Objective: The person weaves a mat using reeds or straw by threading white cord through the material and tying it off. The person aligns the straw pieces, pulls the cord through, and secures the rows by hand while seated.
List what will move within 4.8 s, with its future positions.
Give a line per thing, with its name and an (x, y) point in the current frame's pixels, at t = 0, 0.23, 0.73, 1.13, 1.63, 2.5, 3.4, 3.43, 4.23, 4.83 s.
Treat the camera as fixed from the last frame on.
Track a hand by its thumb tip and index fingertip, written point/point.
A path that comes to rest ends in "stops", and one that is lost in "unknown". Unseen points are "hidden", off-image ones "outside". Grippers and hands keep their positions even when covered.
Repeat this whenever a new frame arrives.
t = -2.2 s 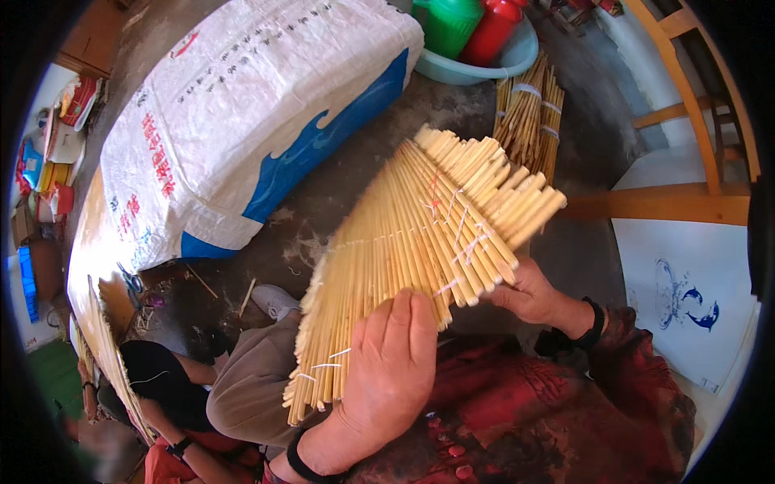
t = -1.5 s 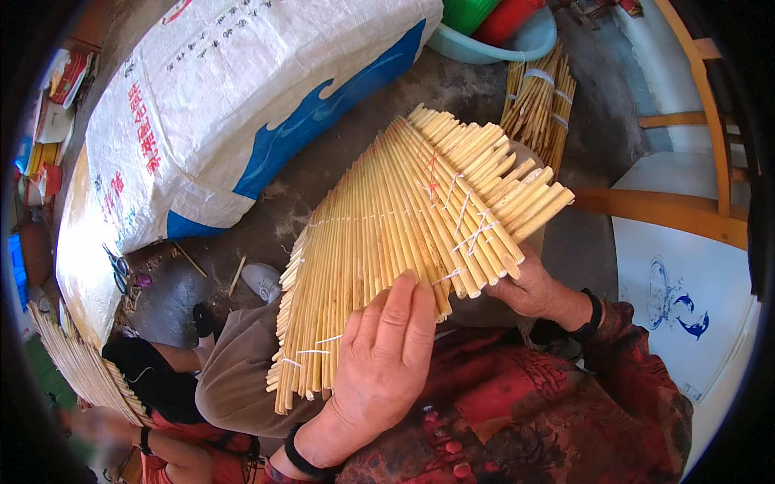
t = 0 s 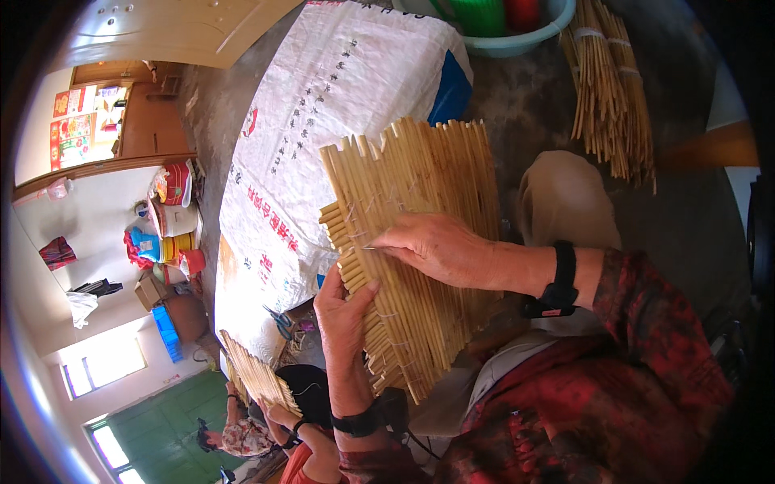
woven straw mat: (414, 242) (413, 240) (412, 239) (412, 237) (413, 237) (418, 228) (423, 227) (425, 227) (503, 237) (519, 223)
metal needle: (372, 247) (368, 246) (372, 240) (371, 241) (371, 241) (382, 243) (389, 244) (393, 245) (525, 256) (537, 237)
left hand: (375, 282)/(359, 253) (371, 277)/(355, 250) (373, 274)/(358, 249) (374, 275)/(353, 245) (373, 275)/(345, 246) (375, 278)/(345, 253) (386, 281)/(354, 256) (388, 282)/(357, 257) (491, 298)/(482, 260) (513, 271)/(506, 236)
right hand: (390, 254)/(383, 246) (386, 252)/(382, 244) (388, 245)/(381, 240) (389, 246)/(378, 237) (391, 246)/(381, 240) (400, 251)/(386, 241) (414, 249)/(412, 247) (418, 249)/(417, 249) (549, 273)/(540, 258) (562, 246)/(553, 236)

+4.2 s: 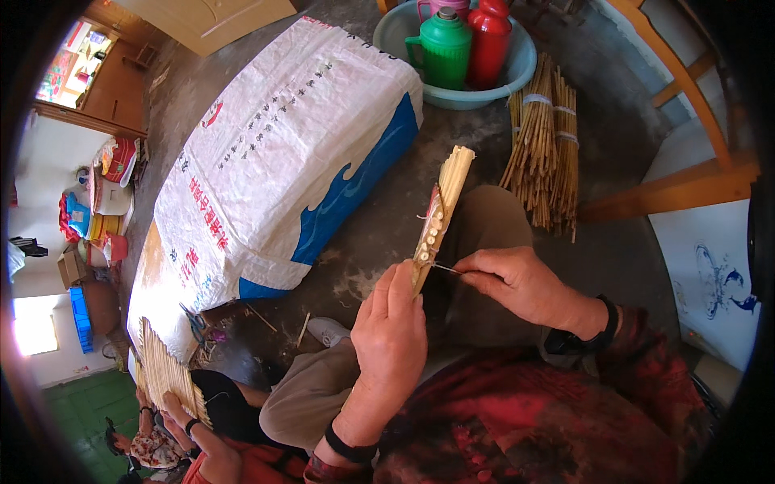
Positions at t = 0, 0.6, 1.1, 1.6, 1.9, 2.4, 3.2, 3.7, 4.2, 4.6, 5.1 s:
woven straw mat: (426, 248) (442, 238) (441, 238) (437, 249) (443, 265) (445, 262) (377, 250) (347, 255) (341, 253) stops
metal needle: (444, 267) (457, 253) (452, 255) hidden hidden hidden (417, 287) (372, 245) (300, 268) (288, 284) (288, 288)
white cord: hidden hidden hidden hidden hidden hidden (395, 254) (347, 249) (335, 233) (336, 239) (337, 241)
left hand: (412, 303)/(407, 264) (433, 281)/(430, 247) (428, 282)/(427, 247) (447, 325)/(447, 280) (473, 354)/(485, 310) (487, 348)/(484, 300) (355, 264)/(345, 264) (315, 263)/(300, 245) (282, 281)/(271, 271) (281, 295)/(267, 282) (281, 298)/(266, 283)
right hand: (466, 282)/(458, 271) (479, 262)/(471, 254) (469, 263)/(462, 255) (481, 279)/(474, 267) (517, 288)/(510, 281) (517, 293)/(509, 275) (439, 299)/(436, 293) (394, 262)/(385, 249) (331, 282)/(316, 266) (330, 294)/(307, 281) (334, 301)/(308, 284)

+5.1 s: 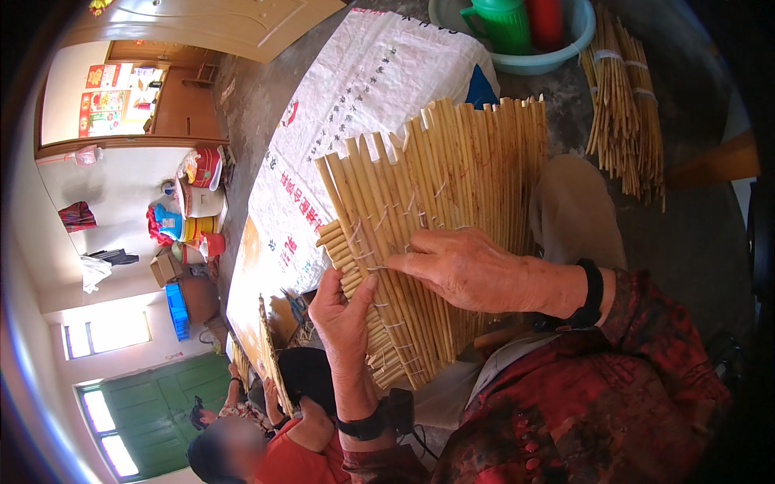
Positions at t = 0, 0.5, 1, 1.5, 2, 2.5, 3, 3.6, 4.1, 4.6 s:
woven straw mat: (429, 227) (433, 229) (476, 253) (513, 259) (507, 258) (501, 267) (508, 266) (514, 253) stops
metal needle: (379, 267) (387, 270) (482, 276) hidden hidden hidden hidden hidden hidden hidden
white cord: (424, 220) (430, 221) (503, 262) hidden hidden hidden hidden hidden hidden hidden
left hand: (373, 277)/(359, 264) (380, 280)/(364, 270) (474, 293)/(455, 267) (526, 331)/(519, 309) (536, 334)/(531, 314) (539, 348)/(535, 318) (539, 345)/(545, 311) (540, 338)/(540, 304) (543, 341)/(546, 305) (548, 347)/(549, 303)
right hand: (423, 277)/(398, 263) (431, 279)/(412, 269) (520, 296)/(498, 277) (572, 324)/(563, 310) (578, 320)/(565, 305) (587, 319)/(574, 308) (586, 318)/(583, 311) (580, 321)/(571, 298) (582, 311)/(571, 288) (596, 308)/(584, 292)

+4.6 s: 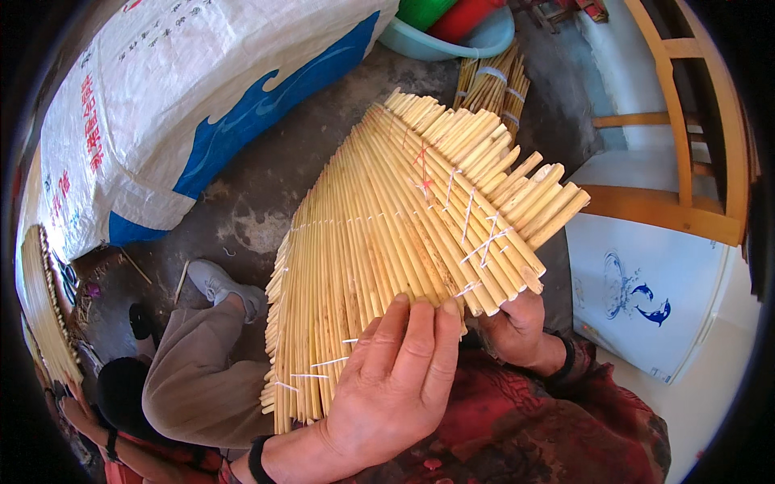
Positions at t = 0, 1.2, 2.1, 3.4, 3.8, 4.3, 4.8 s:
woven straw mat: (381, 236) (393, 223) (378, 226) (193, 345) (202, 377) (191, 365) (188, 365)
metal needle: hidden hidden hidden (180, 298) (230, 324) hidden hidden
left hand: (433, 358)/(442, 305) (424, 354)/(442, 293) (422, 329)/(433, 270) (197, 365)/(187, 341) (218, 383)/(220, 380) (211, 372)/(211, 364) (216, 374)/(213, 372)
right hand: (470, 307)/(461, 290) (458, 301)/(453, 282) (468, 284)/(457, 271) (555, 137)/(522, 127) (251, 347)/(249, 336) (219, 336)/(231, 337) (213, 76)/(202, 98)

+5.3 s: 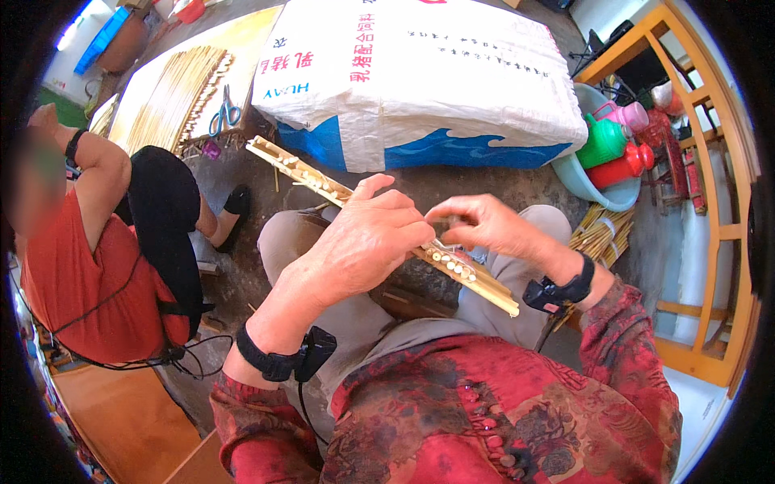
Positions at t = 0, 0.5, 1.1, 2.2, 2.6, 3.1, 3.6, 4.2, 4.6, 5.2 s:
woven straw mat: (385, 226) (387, 231) (398, 226) (388, 233) (386, 230) (385, 231) (385, 228) (383, 228) (380, 223) (387, 194)
white cord: (450, 225) (437, 234) (444, 238) (428, 209) (421, 221) (425, 221) (423, 223) (422, 222) (422, 216) hidden
left hand: (404, 251)/(425, 239) (400, 269)/(416, 251) (393, 279)/(407, 270) (341, 260)/(351, 257) (347, 261)/(356, 253) (347, 263)/(356, 256) (352, 262)/(352, 256) (347, 261)/(356, 256) (358, 259)/(370, 249) (402, 213)/(400, 180)
right hand: (443, 236)/(426, 223) (449, 224)/(444, 232) (443, 185)/(417, 197) (453, 240)/(427, 223) (450, 268)/(438, 262) (434, 265)/(431, 271) (437, 268)/(429, 271) (444, 266)/(436, 266) (444, 269)/(433, 259) (463, 214)/(449, 212)

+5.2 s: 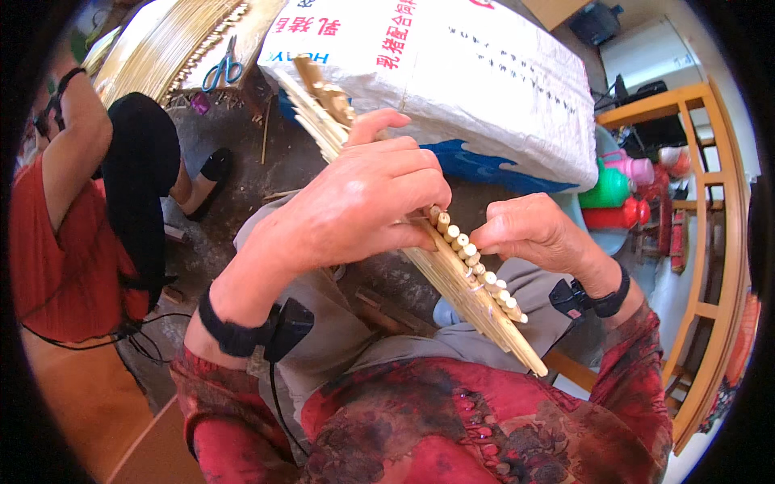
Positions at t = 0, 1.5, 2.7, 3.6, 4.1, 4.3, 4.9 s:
woven straw mat: (412, 218) (386, 212) (396, 210) (385, 225) (382, 225) (380, 226) (383, 216)
metal needle: hidden hidden (477, 219) (402, 284) (402, 284) (403, 285) hidden
white cord: hidden hidden (459, 218) (418, 236) (419, 233) (419, 232) (429, 227)
left hand: (421, 242)/(433, 208) (422, 246)/(426, 219) (371, 251)/(418, 244) (342, 259)/(345, 259) (343, 266)/(348, 262) (340, 267)/(349, 263) (353, 248)/(371, 242)
right hand: (486, 258)/(472, 251) (473, 258)/(459, 252) (502, 221)/(499, 214) (435, 293)/(408, 287) (437, 291)/(407, 287) (439, 290)/(406, 287) (458, 275)/(440, 271)

